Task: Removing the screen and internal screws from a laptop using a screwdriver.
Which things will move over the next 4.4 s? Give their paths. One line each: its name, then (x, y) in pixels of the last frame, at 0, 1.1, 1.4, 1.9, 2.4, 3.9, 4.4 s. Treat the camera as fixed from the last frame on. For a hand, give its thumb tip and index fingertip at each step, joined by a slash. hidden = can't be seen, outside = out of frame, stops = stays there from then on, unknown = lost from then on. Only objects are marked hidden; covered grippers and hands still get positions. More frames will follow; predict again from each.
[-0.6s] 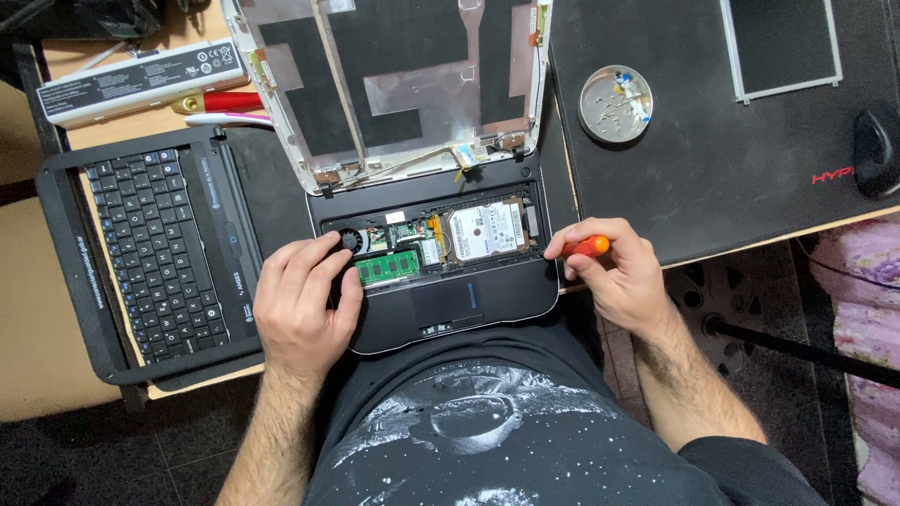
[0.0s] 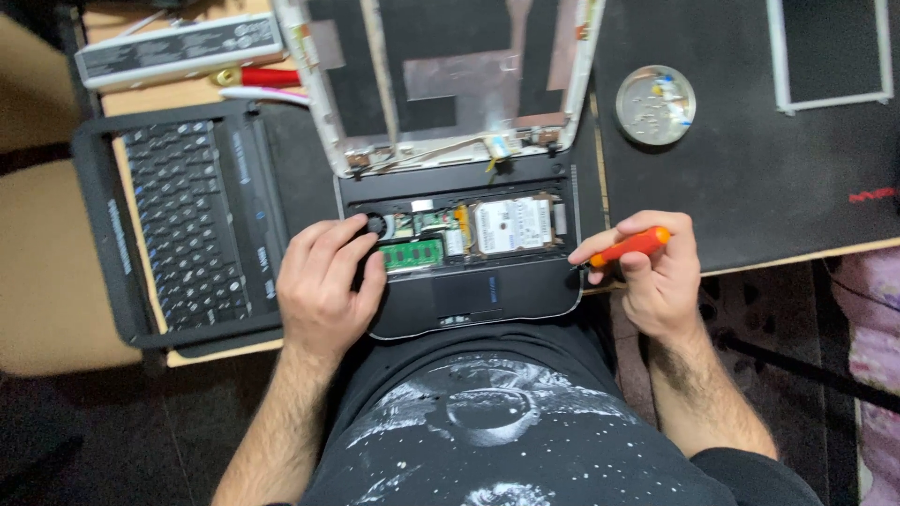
orange-handled screwdriver: (622, 249) (467, 261) (447, 266) (454, 256) (473, 262) (465, 252) (471, 250)
left hand: (379, 246)/(375, 235) (344, 245)/(349, 228) (328, 262)/(338, 260) (351, 273)/(347, 267) stops
right hand: (635, 257)/(624, 229) (466, 269)/(451, 237) (460, 281)/(448, 271) (474, 251)/(442, 243) (458, 280)/(471, 250) (452, 267)/(441, 243) (458, 262)/(451, 236)

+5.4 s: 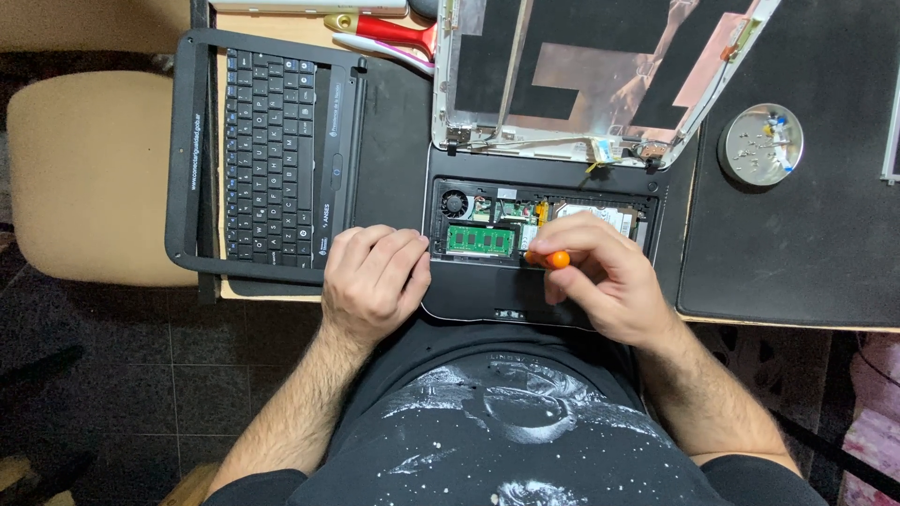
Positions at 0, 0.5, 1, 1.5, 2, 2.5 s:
orange-handled screwdriver: (550, 259) (555, 247) (581, 246) (840, 190) (867, 188) (854, 190)
right hand: (554, 268)/(544, 251) (537, 258)/(545, 214) (567, 251)/(595, 214) (808, 171)/(852, 168) (835, 157)/(838, 156) (828, 154)/(822, 147)

